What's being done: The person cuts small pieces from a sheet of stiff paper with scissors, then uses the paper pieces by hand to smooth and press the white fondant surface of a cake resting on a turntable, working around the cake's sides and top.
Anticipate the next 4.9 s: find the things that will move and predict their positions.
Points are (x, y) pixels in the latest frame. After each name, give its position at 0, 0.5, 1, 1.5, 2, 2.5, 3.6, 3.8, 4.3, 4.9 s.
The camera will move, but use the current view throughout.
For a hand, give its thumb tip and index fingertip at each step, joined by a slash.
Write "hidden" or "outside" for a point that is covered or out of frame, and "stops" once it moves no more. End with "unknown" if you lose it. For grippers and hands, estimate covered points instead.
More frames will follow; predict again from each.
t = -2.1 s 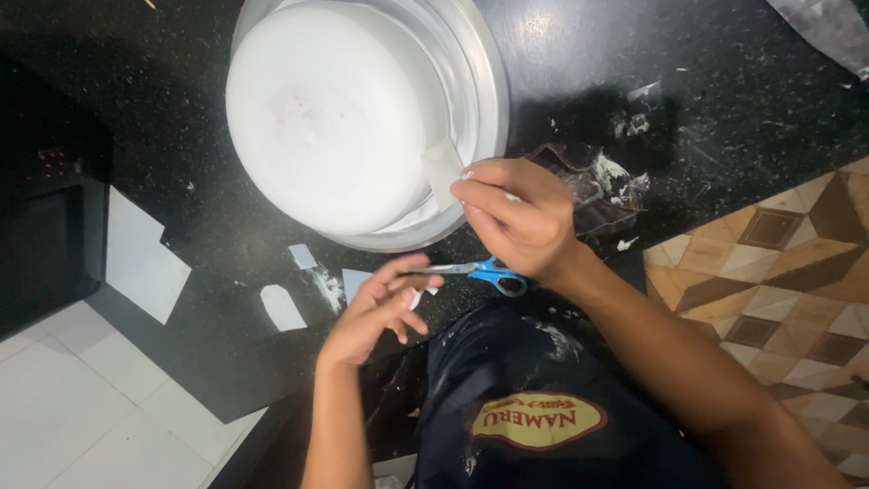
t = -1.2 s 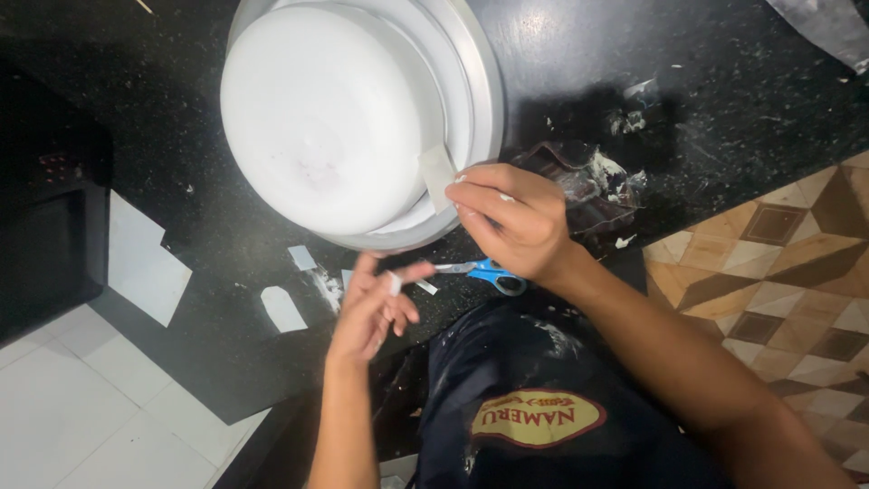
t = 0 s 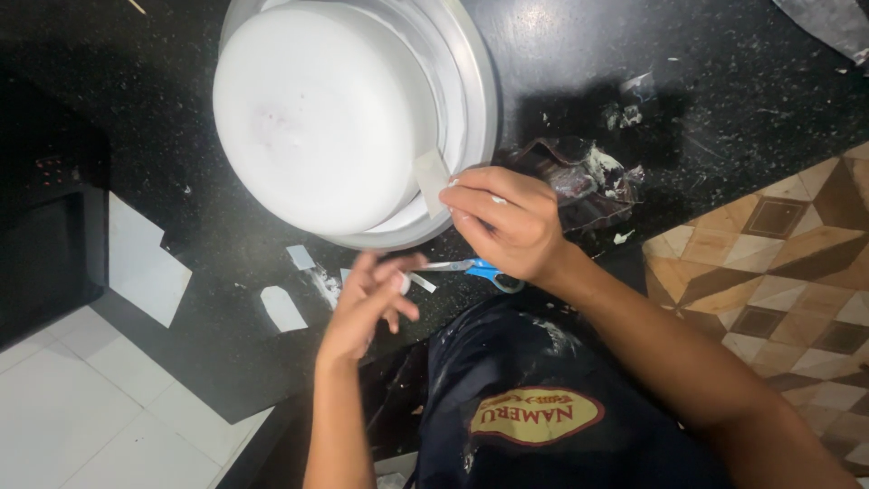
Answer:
metal turntable with white cake: (357, 115) (349, 109) (353, 107) (337, 103) (345, 100) (353, 100) (333, 36) stops
stiff white paper scraper: (433, 181) (442, 211) (430, 117) (408, 141) (425, 159) (433, 169) (576, 140) (599, 126) (618, 128) hidden
blue-handled scissors: (474, 268) (474, 268) (474, 268) (474, 268) (474, 268) (474, 268) (474, 268) (474, 268) (474, 268) (449, 225)
dark frosting-stained cloth: (581, 182) (581, 182) (581, 182) (581, 182) (581, 182) (581, 182) (581, 182) (489, 155) (519, 175) (350, 339)
left hand: (399, 274)/(396, 243) (384, 267)/(387, 234) (333, 248)/(330, 225) (354, 256)/(356, 232) (358, 254)/(368, 235) (360, 253)/(362, 227) (451, 193)/(419, 167) (503, 157)/(468, 126) (535, 167)/(510, 162) (381, 308)/(360, 309)
right hand: (453, 203)/(448, 191) (473, 208)/(470, 200) (449, 119)/(453, 112) (424, 167)/(426, 159) (437, 188)/(438, 180) (443, 200)/(444, 190) (594, 146)/(601, 139) (625, 112)/(629, 106) (624, 102)/(615, 84) (509, 226)/(479, 233)

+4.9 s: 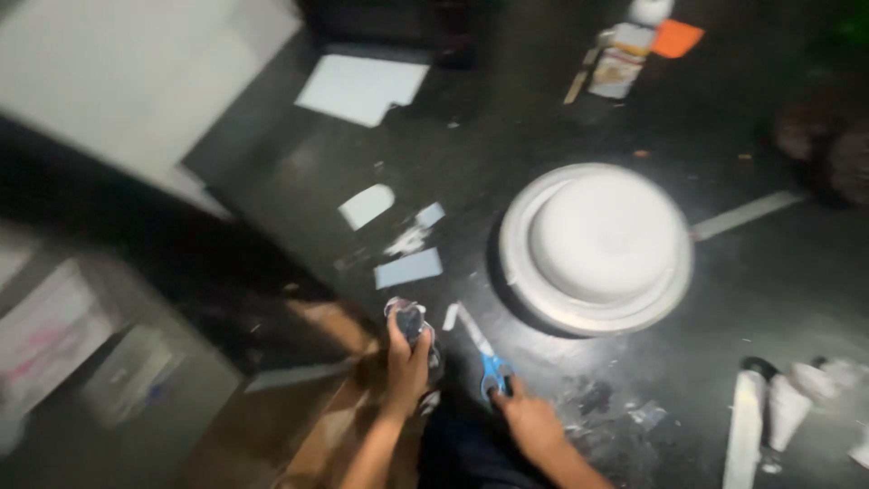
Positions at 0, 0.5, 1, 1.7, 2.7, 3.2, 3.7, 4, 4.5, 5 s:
metal turntable with white cake: (596, 249) (596, 249) (596, 249) (596, 249) (596, 249) (596, 249) (596, 249) (596, 249) (520, 261) (509, 291)
stiff white paper scraper: hidden hidden hidden (602, 420) hidden hidden hidden outside (618, 417) (618, 363)
blue-handled scissors: (489, 360) (631, 444) (801, 313) (740, 285) stops
dark frosting-stained cloth: (407, 321) (532, 386) (652, 450) (516, 359) (563, 383) (466, 345) (491, 294) (440, 367) stops
left hand: (427, 334)/(406, 309) (529, 288)/(529, 257) (643, 488)/(650, 444) (504, 300)/(484, 270) (538, 405)/(548, 366) (504, 288)/(512, 258) (468, 314)/(487, 278) (489, 236)/(501, 220) (458, 307)/(473, 310) (433, 300)/(445, 295)
right hand: (514, 416)/(495, 390) outside/(647, 482) (800, 365)/(822, 338) outside/(587, 469) unknown

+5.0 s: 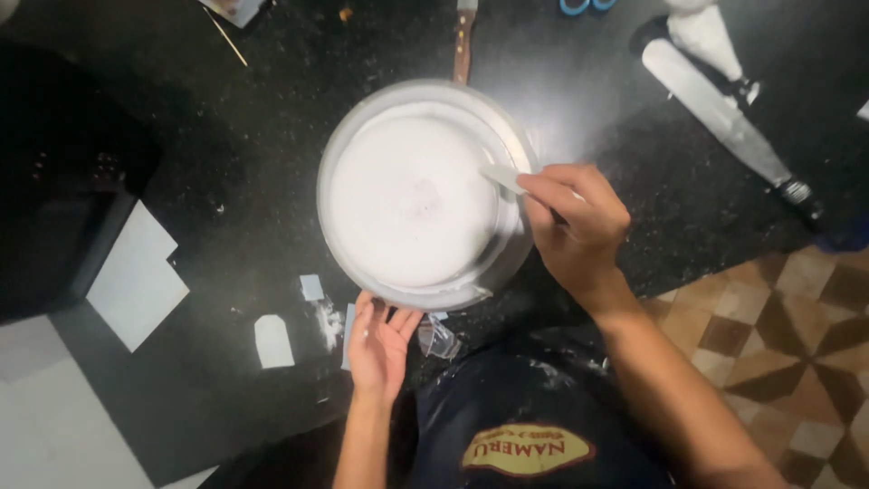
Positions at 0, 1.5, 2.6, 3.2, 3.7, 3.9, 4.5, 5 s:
metal turntable with white cake: (426, 194) (426, 187) (424, 185) (416, 185) (419, 183) stops
stiff white paper scraper: (504, 178) (495, 219) (494, 232) (499, 196) (497, 208) (496, 211) (491, 219) (491, 224)
left hand: (369, 307)/(379, 283) (382, 302)/(395, 292) (416, 319)/(427, 309) (353, 291)/(365, 277) (360, 292)/(365, 278) (373, 296)/(385, 286) (393, 299)/(406, 292) (386, 292)/(400, 288)
right hand: (537, 188)/(529, 177) (513, 240)/(509, 228) (515, 253)/(511, 243) (514, 203)/(518, 194) (511, 225)/(516, 214) (510, 229)/(514, 218) (506, 240)/(506, 226) (501, 247)/(503, 234)

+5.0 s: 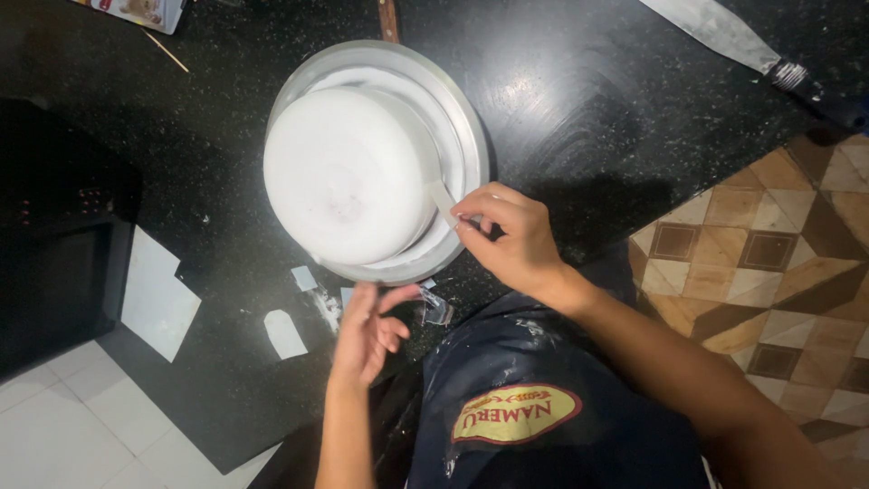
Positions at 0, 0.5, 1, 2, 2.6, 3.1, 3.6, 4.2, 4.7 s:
metal turntable with white cake: (376, 164) (374, 165) (379, 160) (379, 160) (393, 169) (397, 160) (389, 165) stops
stiff white paper scraper: (444, 202) (441, 206) (519, 258) (447, 353) (495, 164) (439, 160) (440, 183) (439, 194) (439, 194)
dark frosting-stained cloth: (433, 307) (433, 307) (429, 308) (401, 294) (409, 296) stops
left hand: (366, 286)/(384, 279) (356, 282)/(371, 279) (412, 291)/(393, 276) (384, 277)/(373, 272) (365, 292)/(358, 264) (383, 294)/(388, 277) (394, 291)/(412, 289) (375, 285)/(390, 276) (362, 283)/(379, 275)
right hand: (460, 224)/(459, 210) (457, 229)/(454, 216) (536, 265)/(537, 256) (460, 347)/(453, 343) (522, 165)/(517, 151) (466, 176)/(453, 163) (460, 196)/(447, 194) (465, 204)/(446, 200) (458, 205)/(443, 203)

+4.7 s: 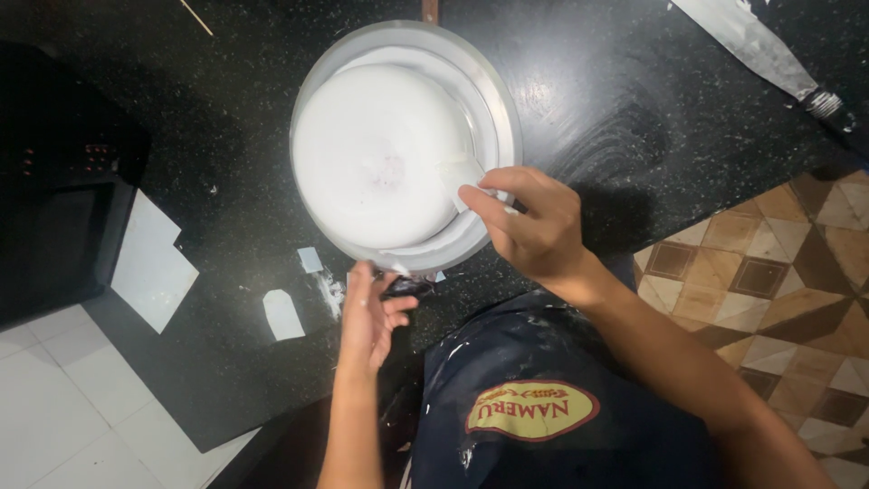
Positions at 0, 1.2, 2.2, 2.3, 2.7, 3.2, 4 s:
stiff white paper scraper: (460, 181) (459, 185) (461, 191) (462, 191) (475, 206) (474, 143) (469, 172)
left hand: (365, 265)/(382, 259) (390, 273)/(410, 272) (361, 260)/(373, 260) (370, 265)/(389, 265) (353, 253)/(372, 244) (346, 250)/(362, 240) (389, 260)/(396, 253)
right hand: (478, 195)/(465, 190) (478, 202)/(465, 196) (474, 206)/(465, 202) (476, 207)/(465, 203) (501, 208)/(489, 205) (502, 161)/(493, 146) (491, 190)/(481, 177)

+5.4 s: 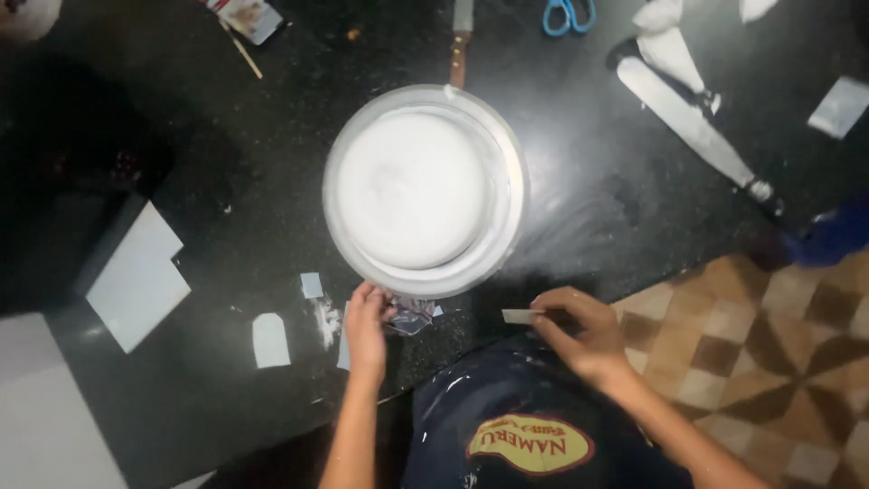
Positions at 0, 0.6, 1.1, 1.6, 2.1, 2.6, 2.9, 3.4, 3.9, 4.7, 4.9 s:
metal turntable with white cake: (425, 190) (425, 190) (425, 190) (425, 190) (425, 190) (425, 190) (425, 190) (449, 195) (458, 189) (459, 179) (463, 179)
stiff white paper scraper: (520, 316) (450, 347) (397, 371) (616, 347) (545, 312) (556, 274) (577, 317) (596, 252) (596, 225) (575, 183) (571, 192)
dark frosting-stained cloth: (410, 314) (363, 306) (363, 303) (368, 274) (385, 281) (461, 331) stops
left hand: (379, 294)/(377, 277) (373, 313)/(365, 309) (370, 296)/(366, 293) (385, 296)/(360, 264) (392, 293)/(371, 274) (535, 299)/(531, 288) (561, 316)/(556, 317) (432, 305)/(433, 290) (425, 314)/(432, 299) (415, 298)/(414, 288) (443, 311)/(448, 312)
right hand: (536, 318)/(535, 306) (398, 319)/(389, 312) (404, 360)/(405, 361) (602, 344)/(598, 339) (549, 330)/(554, 298) (575, 289)/(567, 277) (585, 320)/(582, 305) (615, 265)/(618, 255) (615, 239)/(615, 230) (591, 207)/(600, 192) (587, 217)/(594, 203)

